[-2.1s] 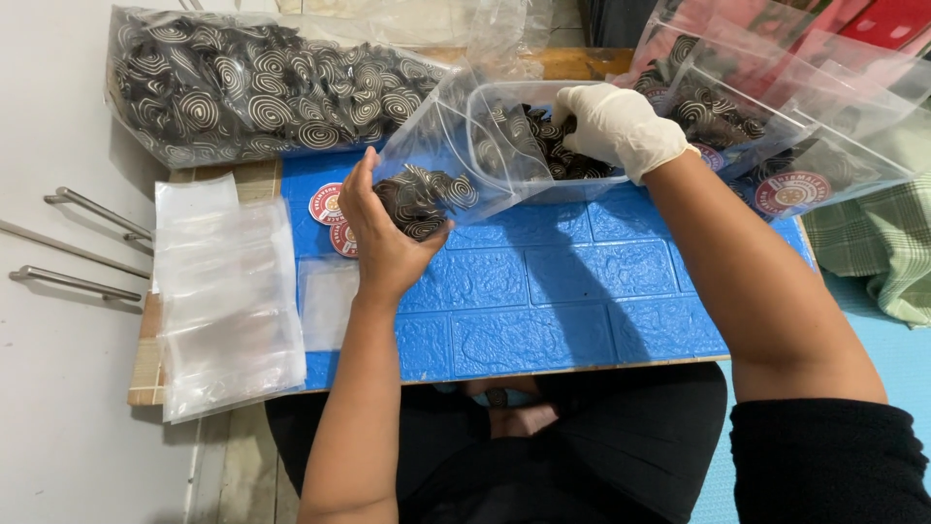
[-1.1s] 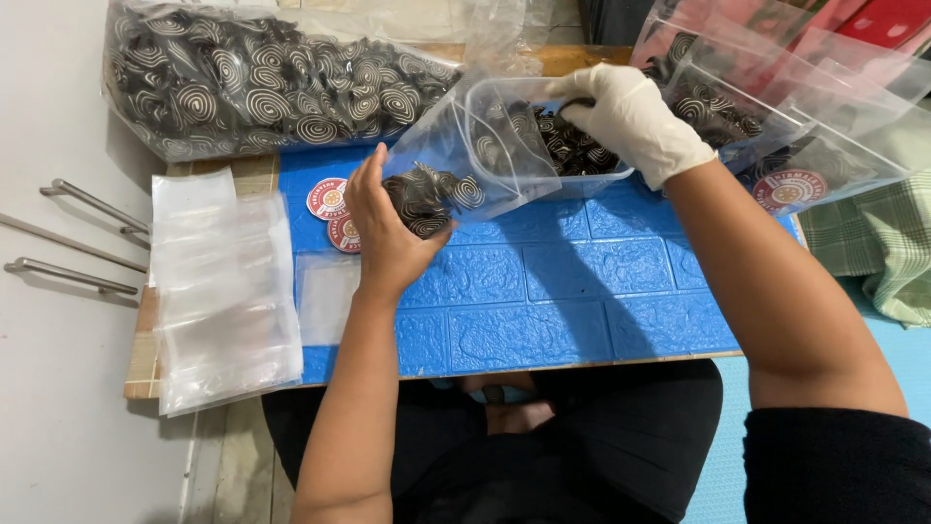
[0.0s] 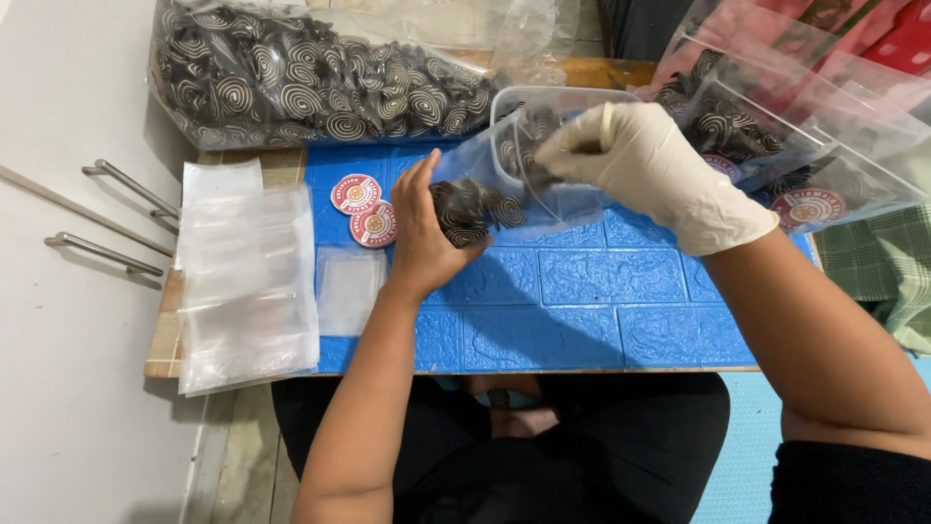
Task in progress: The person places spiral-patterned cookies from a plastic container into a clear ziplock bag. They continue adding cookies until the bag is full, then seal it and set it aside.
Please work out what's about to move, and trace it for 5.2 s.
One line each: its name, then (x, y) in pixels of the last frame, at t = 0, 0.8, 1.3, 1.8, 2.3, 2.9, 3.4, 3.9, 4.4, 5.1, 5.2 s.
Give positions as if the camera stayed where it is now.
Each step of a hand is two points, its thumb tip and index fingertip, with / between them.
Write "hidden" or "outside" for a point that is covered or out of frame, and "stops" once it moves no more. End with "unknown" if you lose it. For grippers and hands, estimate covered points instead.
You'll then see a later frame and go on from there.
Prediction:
clear ziplock bag: (509, 183) (537, 217) (544, 224) (544, 233) (546, 226) (548, 232) (549, 243) (549, 239) (486, 163) stops
spiral-patterned cookie: (541, 170) (538, 228) hidden hidden hidden hidden hidden hidden hidden hidden hidden
left hand: (498, 236)/(436, 156) (503, 270)/(482, 172) (510, 279)/(488, 177) (507, 283)/(493, 185) (508, 281)/(501, 188) (507, 281)/(501, 209) (511, 290)/(508, 208) (517, 288)/(506, 205) (487, 229)/(420, 150) stops
right hand: (547, 169)/(543, 164) (579, 233)/(539, 222) (561, 243)/(508, 211) (569, 257)/(517, 222) (564, 255)/(497, 204) (579, 259)/(538, 251) (581, 276)/(528, 263) (575, 264)/(517, 233) (611, 131)/(604, 63) (627, 157)/(622, 145) (628, 151)/(615, 140)

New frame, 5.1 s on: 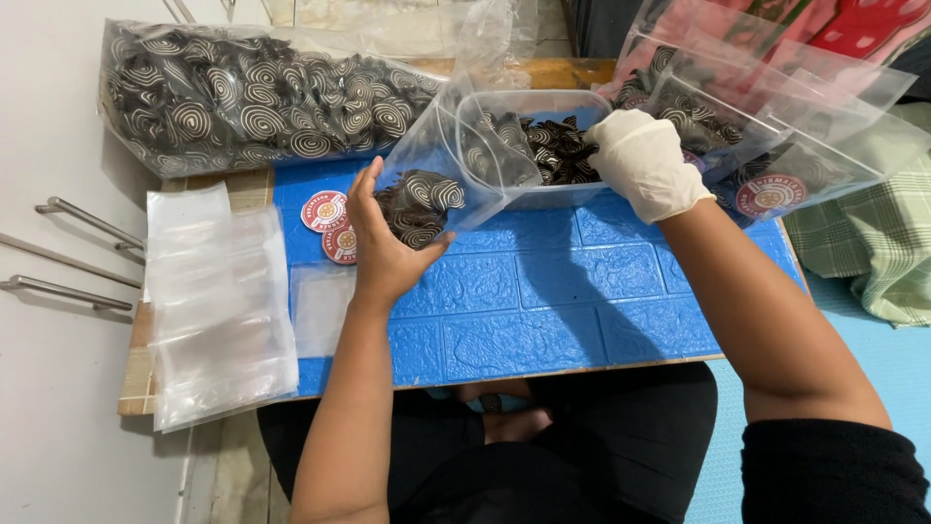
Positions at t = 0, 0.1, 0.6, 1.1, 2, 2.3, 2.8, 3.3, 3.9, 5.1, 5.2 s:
clear ziplock bag: (448, 172) (448, 171) (456, 174) (463, 184) (493, 220) (500, 231) (509, 250) (517, 254) (468, 177) (488, 205) (490, 206)
spiral-patterned cookie: hidden hidden (575, 133) (558, 131) (510, 218) (489, 255) hidden hidden hidden hidden hidden
left hand: (451, 237)/(379, 160) (451, 238)/(380, 161) (458, 234)/(383, 163) (460, 237)/(396, 166) (470, 290)/(447, 191) (468, 299)/(461, 205) (472, 311)/(469, 210) (478, 311)/(480, 207) (451, 242)/(405, 166) (454, 267)/(432, 174) (454, 271)/(435, 177)
right hand: (593, 154)/(588, 143) (593, 148)/(580, 138) (578, 136)/(570, 134) (581, 130)/(569, 114) (519, 202)/(500, 196) (517, 245)/(490, 248) (534, 278)/(489, 278) (508, 275)/(483, 263) (571, 124)/(567, 115) (532, 199)/(501, 185) (530, 207)/(497, 191)

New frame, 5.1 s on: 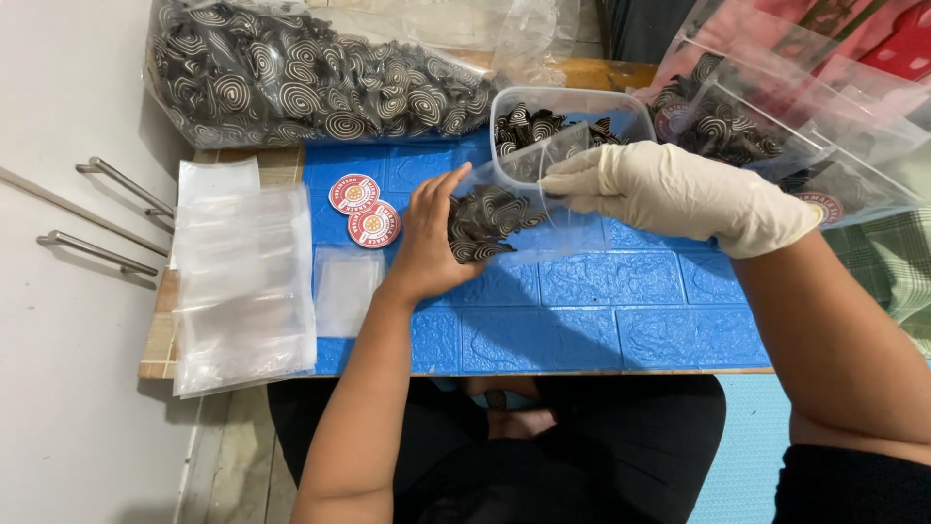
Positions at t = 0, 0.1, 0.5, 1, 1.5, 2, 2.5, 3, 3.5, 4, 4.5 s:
clear ziplock bag: (521, 204) (523, 205) (533, 216) (539, 228) (542, 223) (545, 234) (495, 164) (492, 165) (514, 182) (519, 199) (526, 214)
spiral-patterned cookie: (541, 191) (536, 198) (516, 197) (517, 223) hidden hidden hidden hidden hidden hidden hidden
spiral-patterned cookie: hidden hidden hidden hidden hidden hidden hidden hidden (572, 169) (535, 215) (522, 238)
left hand: (480, 263)/(468, 169) (480, 267)/(471, 172) (487, 278)/(486, 179) (500, 287)/(497, 187) (491, 285)/(495, 187) (495, 286)/(506, 191) (482, 233)/(437, 151) (480, 229)/(432, 152) (487, 234)/(449, 158) (475, 247)/(464, 165) (482, 255)/(472, 170)
right hand: (572, 202)/(540, 185) (570, 209)/(536, 191) (560, 219)/(520, 188) (584, 248)/(531, 217) (562, 230)/(507, 202) (555, 238)/(492, 203) (617, 121)/(606, 107) (657, 144)/(632, 150) (586, 164)/(585, 153) (530, 197)/(522, 191) (528, 234)/(505, 222)

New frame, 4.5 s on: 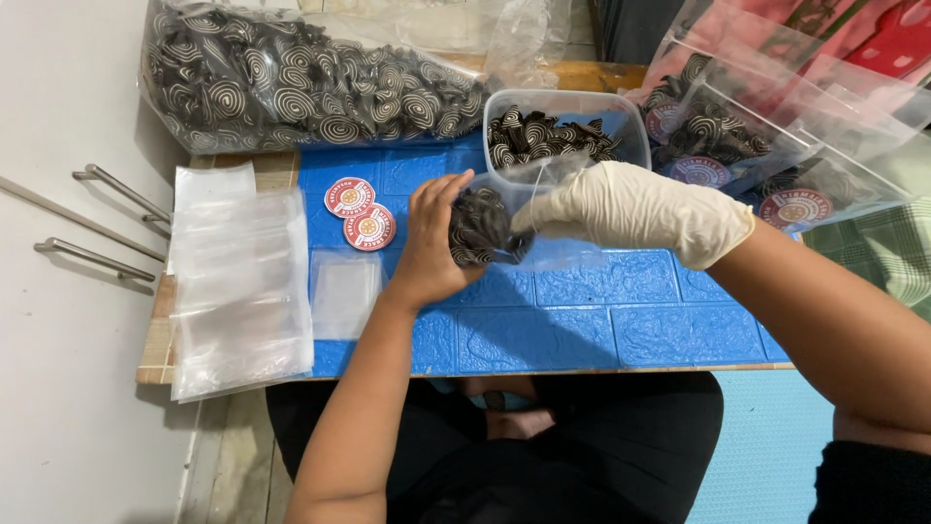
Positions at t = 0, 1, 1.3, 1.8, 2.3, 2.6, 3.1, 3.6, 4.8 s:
clear ziplock bag: (524, 218) (529, 221) (511, 190) (479, 166) (489, 173) (501, 182) (521, 198) (529, 213) (464, 159)
spiral-patterned cookie: hidden hidden hidden hidden (615, 143) (607, 138) (537, 191) (510, 210) hidden
left hand: (480, 260)/(470, 176) (486, 267)/(472, 178) (479, 248)/(444, 165) (476, 224)/(410, 155) (482, 232)/(425, 159) (488, 236)/(432, 161) (490, 266)/(457, 167) (497, 277)/(472, 174) (470, 220)/(399, 154)
right hand: (525, 240)/(503, 227) (590, 235)/(520, 238) (577, 196)/(541, 189) (620, 163)/(608, 156) (628, 145)/(619, 140) (620, 134)/(617, 124) (556, 193)/(538, 183) (552, 226)/(507, 206) (580, 130)/(576, 73)

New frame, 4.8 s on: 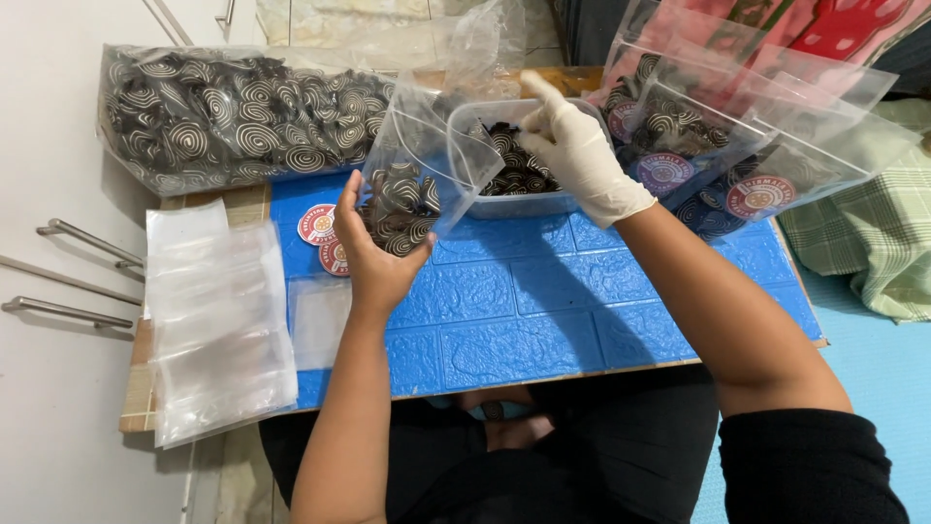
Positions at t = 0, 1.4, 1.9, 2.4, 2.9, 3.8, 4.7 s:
clear ziplock bag: (419, 175) (447, 186) (480, 205) (480, 212) (466, 206) (484, 222) (487, 214)
spiral-patterned cookie: hidden (561, 125) (506, 216) (497, 237) hidden hidden hidden
left hand: (432, 234)/(353, 177) (445, 241)/(378, 182) (451, 262)/(412, 188) (451, 267)/(411, 187) (417, 231)/(346, 177) (375, 206)/(404, 209) (386, 206)/(418, 207)
right hand: (532, 136)/(519, 81) (574, 123)/(571, 124) (518, 206)/(516, 190) (517, 227)/(501, 212) (522, 199)/(550, 137) (539, 252)/(488, 232) (538, 233)/(481, 210)

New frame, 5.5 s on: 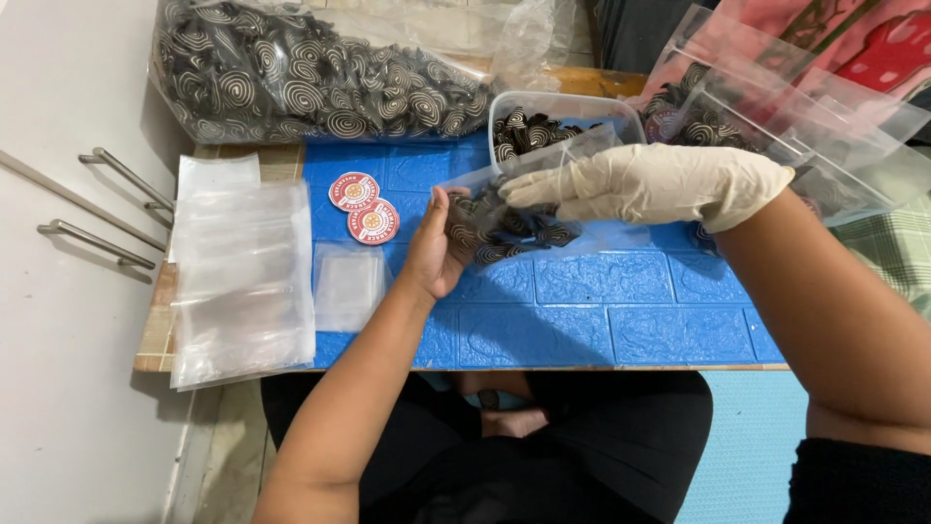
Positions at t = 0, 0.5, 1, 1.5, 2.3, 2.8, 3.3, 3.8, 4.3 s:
clear ziplock bag: (538, 207) (476, 171) (469, 159) (491, 162) (520, 195) (521, 197) (522, 201) (523, 202) (452, 154)
spiral-patterned cookie: hidden hidden hidden (621, 140) (537, 162) (527, 164) (530, 175) hidden hidden
left hand: (436, 186)/(467, 192) (402, 171)/(436, 179) (399, 170)/(427, 175) (406, 162)/(440, 166) (418, 174)/(448, 185) (422, 174)/(452, 186) (424, 179)/(455, 190) (424, 179)/(456, 189) (387, 180)/(419, 164)
right hand: (559, 213)/(506, 200) (610, 101)/(592, 64) (614, 159)/(615, 150) (622, 150)/(615, 140) (564, 180)/(553, 163) (554, 185)/(545, 166) (563, 200)/(537, 175) (582, 213)/(539, 187) (628, 88)/(609, 105)

